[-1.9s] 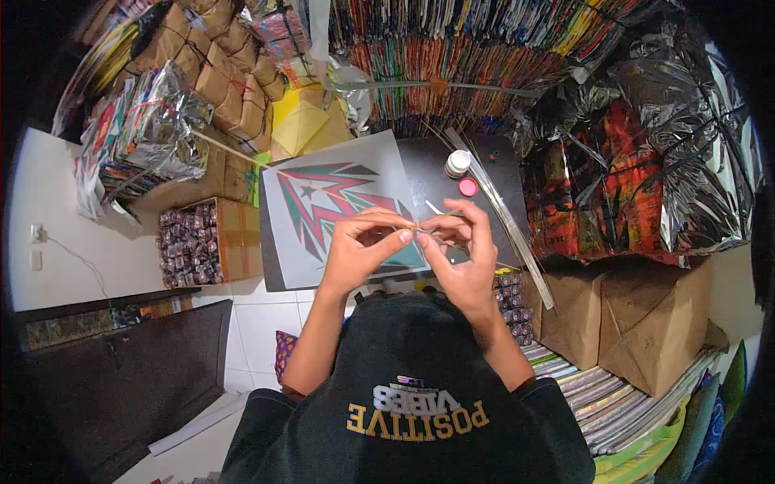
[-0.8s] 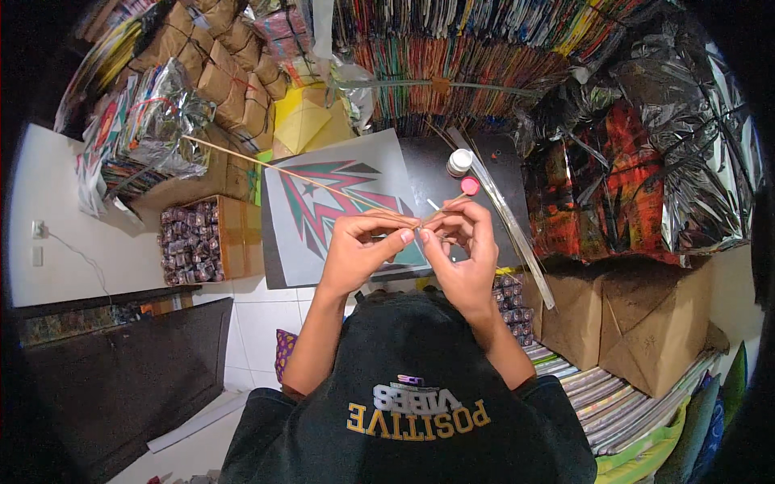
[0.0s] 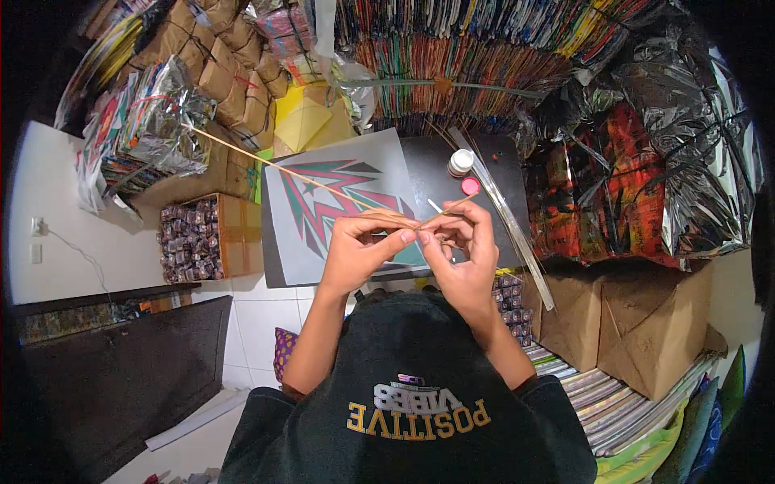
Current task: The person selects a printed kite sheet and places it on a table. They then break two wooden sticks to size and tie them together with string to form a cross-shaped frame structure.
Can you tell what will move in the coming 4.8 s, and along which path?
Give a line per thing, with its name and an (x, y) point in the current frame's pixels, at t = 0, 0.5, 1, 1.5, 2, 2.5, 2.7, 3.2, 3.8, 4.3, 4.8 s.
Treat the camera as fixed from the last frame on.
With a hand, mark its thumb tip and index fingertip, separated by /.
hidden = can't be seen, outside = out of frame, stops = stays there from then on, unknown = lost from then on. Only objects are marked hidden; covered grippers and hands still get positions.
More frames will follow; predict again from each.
crossed wooden sticks (kite frame): (418, 226) (417, 226) (417, 225) (386, 214) (394, 213) (430, 210) (439, 212) (446, 214) (502, 227) (484, 191) (471, 186)
thin string: hidden hidden hidden hidden hidden hidden hidden hidden (516, 222) (514, 204) (517, 220)
left hand: (409, 236)/(412, 226) (408, 234)/(411, 226) (410, 230)/(414, 225) (382, 222)/(384, 216) (391, 218)/(393, 214) (426, 215)/(427, 211) (436, 216)/(435, 213) (443, 219)/(443, 216) (498, 229)/(500, 227) (483, 196)/(483, 197) (469, 190)/(468, 192)
right hand: (425, 236)/(448, 206) (424, 236)/(447, 208) (425, 236)/(448, 212) (486, 226)/(490, 216) (508, 264)/(513, 254) (516, 261)/(524, 247) (513, 256)/(521, 240) (505, 251)/(510, 240) (510, 219)/(528, 194) (519, 222)/(519, 199) (526, 232)/(523, 222)

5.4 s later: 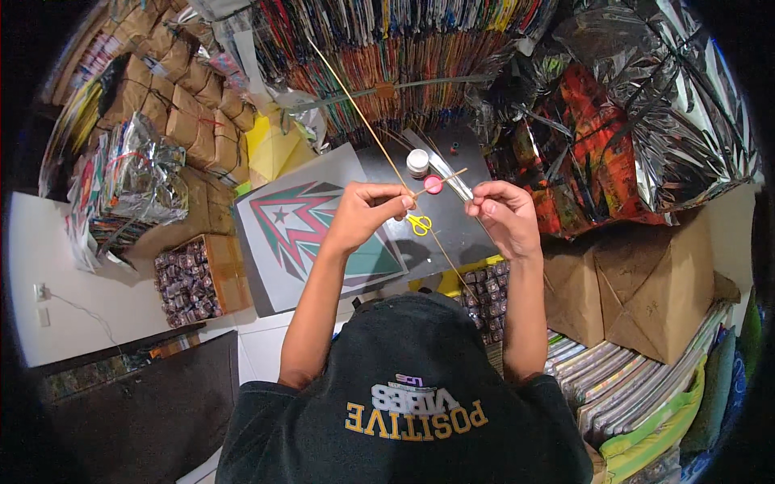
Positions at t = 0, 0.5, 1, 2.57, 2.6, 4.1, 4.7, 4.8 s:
crossed wooden sticks (kite frame): (413, 196) (412, 206) (402, 214) (410, 191) (410, 191) hidden (379, 200) (376, 200)
thin string: (466, 201) (450, 192) (442, 195) (417, 193) (417, 193) (419, 190) (421, 174) (418, 176)
left hand: (410, 200)/(413, 204) (408, 212)/(411, 215) (397, 217)/(403, 219) (403, 197)/(413, 196) (403, 197)/(413, 196) unknown
right hand: (485, 206)/(478, 192) (477, 190)/(471, 185) (474, 179)/(468, 172) (426, 194)/(426, 180) (426, 194)/(426, 181) (439, 179)/(431, 188) (441, 163)/(425, 162) (440, 161)/(424, 153)

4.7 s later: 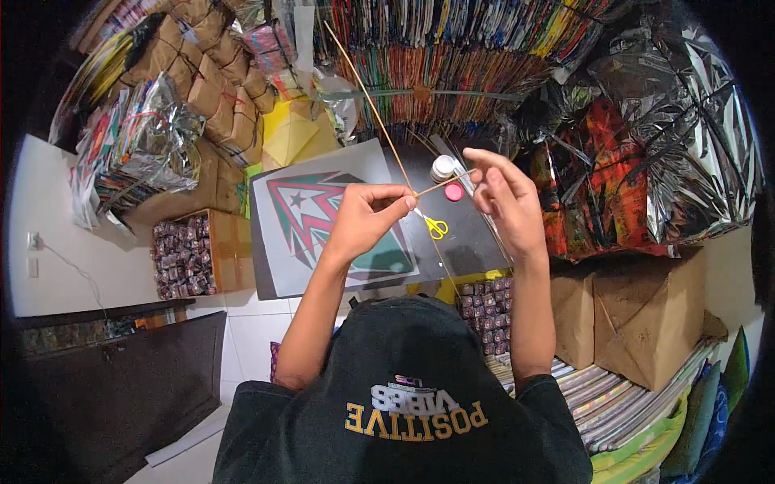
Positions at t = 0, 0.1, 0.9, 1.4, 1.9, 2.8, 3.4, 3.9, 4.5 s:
crossed wooden sticks (kite frame): (415, 196) (413, 196) (382, 172) (367, 163) (419, 204) (389, 161) (396, 173) (418, 189) (393, 214)
thin string: (466, 177) (462, 178) (433, 189) (427, 196) (453, 153) (421, 191) (403, 213) (403, 220) (473, 197)
left hand: (414, 202)/(414, 201) (411, 202)/(411, 202) (377, 180)/(385, 177) (362, 170)/(369, 167) (412, 208)/(413, 206) (384, 170)/(392, 165) (390, 181)/(396, 174) (409, 198)/(413, 190) (387, 218)/(389, 212)
right hand: (487, 169)/(471, 166) (487, 168)/(472, 157) (441, 186)/(438, 199) (439, 203)/(435, 199) (466, 153)/(464, 145) (436, 212)/(427, 179) (418, 215)/(403, 214) (412, 221)/(403, 233) (490, 188)/(480, 197)

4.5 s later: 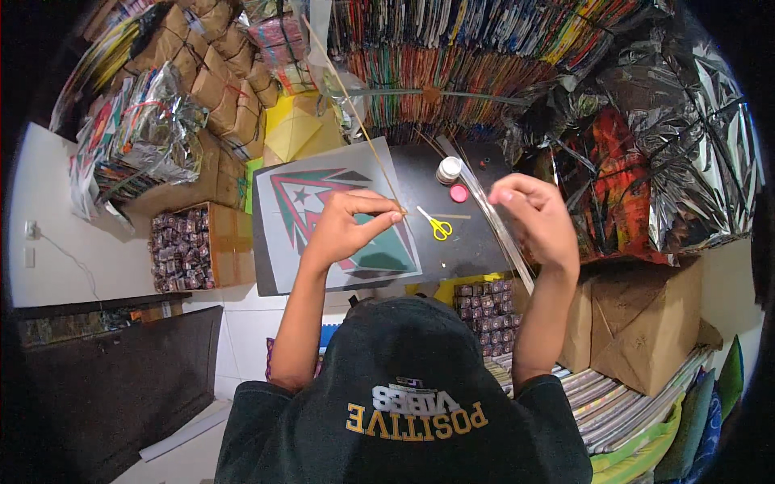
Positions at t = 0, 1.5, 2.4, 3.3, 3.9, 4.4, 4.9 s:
crossed wooden sticks (kite frame): (403, 214) (405, 175) (407, 217) (424, 179) (426, 203) (384, 206) (404, 182)
thin string: (484, 200) (408, 220) (475, 201) (444, 211) (422, 218) (499, 214) (466, 223)
left hand: (397, 218)/(400, 211) (401, 185)/(403, 177) (398, 221)/(401, 215) (415, 188)/(419, 182) (421, 212)/(423, 203) (374, 212)/(378, 206) (395, 190)/(401, 185)
right hand: (502, 192)/(491, 200) (425, 227)/(412, 229) (490, 195)/(479, 202) (432, 213)/(427, 190) (434, 218)/(417, 221) (513, 211)/(505, 217) (471, 221)/(475, 192)

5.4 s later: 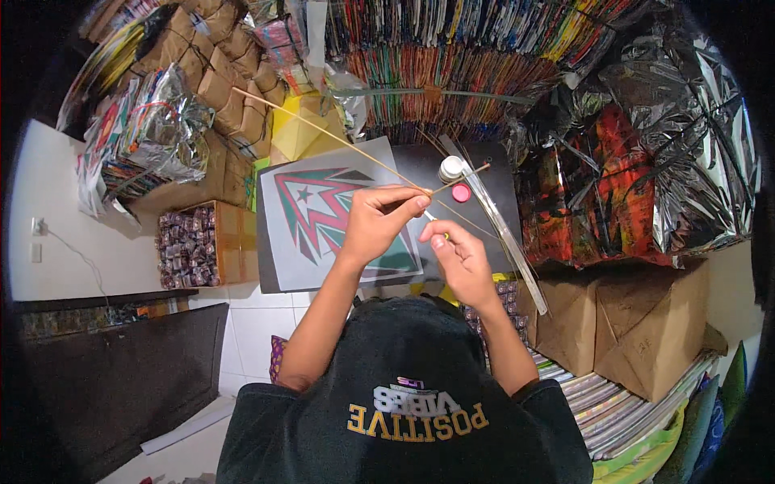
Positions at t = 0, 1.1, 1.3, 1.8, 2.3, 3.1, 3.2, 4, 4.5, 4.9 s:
crossed wooden sticks (kite frame): (431, 194) (354, 168) (403, 176) (413, 174) (414, 215) (402, 183) (417, 186) (418, 217) (351, 181) (407, 178)
thin string: (423, 232) hidden hidden (408, 217) (462, 197) hidden hidden (456, 216) (517, 231) (482, 225)
left hand: (423, 203)/(426, 197) (348, 178)/(355, 170) (394, 185)/(401, 177) (407, 185)/(410, 177) (405, 220)/(408, 212) (391, 190)/(398, 186) (407, 195)/(413, 191) (408, 222)/(412, 214) (346, 190)/(352, 186) (398, 185)/(402, 178)
right hand: (435, 240)/(423, 240) (509, 228)/(508, 215) (459, 211)/(460, 180) (419, 218)/(409, 223) (482, 192)/(465, 199) (447, 221)/(447, 187) (431, 221)/(426, 194) (469, 213)/(460, 218) (526, 231)/(523, 230) (446, 219)/(449, 183)

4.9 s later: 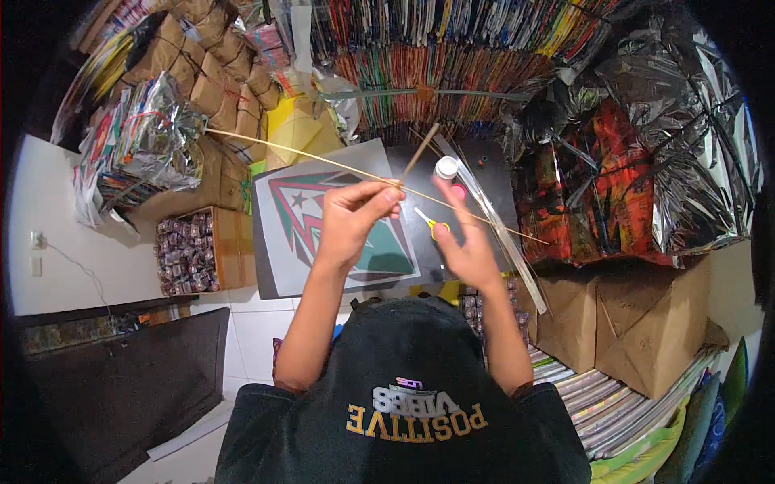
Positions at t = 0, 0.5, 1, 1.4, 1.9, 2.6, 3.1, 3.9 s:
crossed wooden sticks (kite frame): (398, 185) (417, 189) (419, 218) (370, 180) (418, 185) (422, 208) (379, 216) (381, 179)
thin string: (477, 229) (403, 225) (490, 185) (507, 227) (481, 226) (415, 224) (503, 216) hidden
left hand: (389, 193)/(394, 184) (407, 200)/(410, 192) (409, 223)/(412, 215) (363, 190)/(370, 185) (409, 195)/(414, 188) (413, 218)/(417, 212) (369, 222)/(375, 216) (370, 187)/(377, 176)
right hand: (441, 225)/(442, 188) (414, 228)/(404, 231) (519, 184)/(496, 185) (517, 226)/(513, 230) (438, 222)/(437, 190) (430, 222)/(412, 228) (519, 213)/(511, 220) (418, 226)/(417, 184)

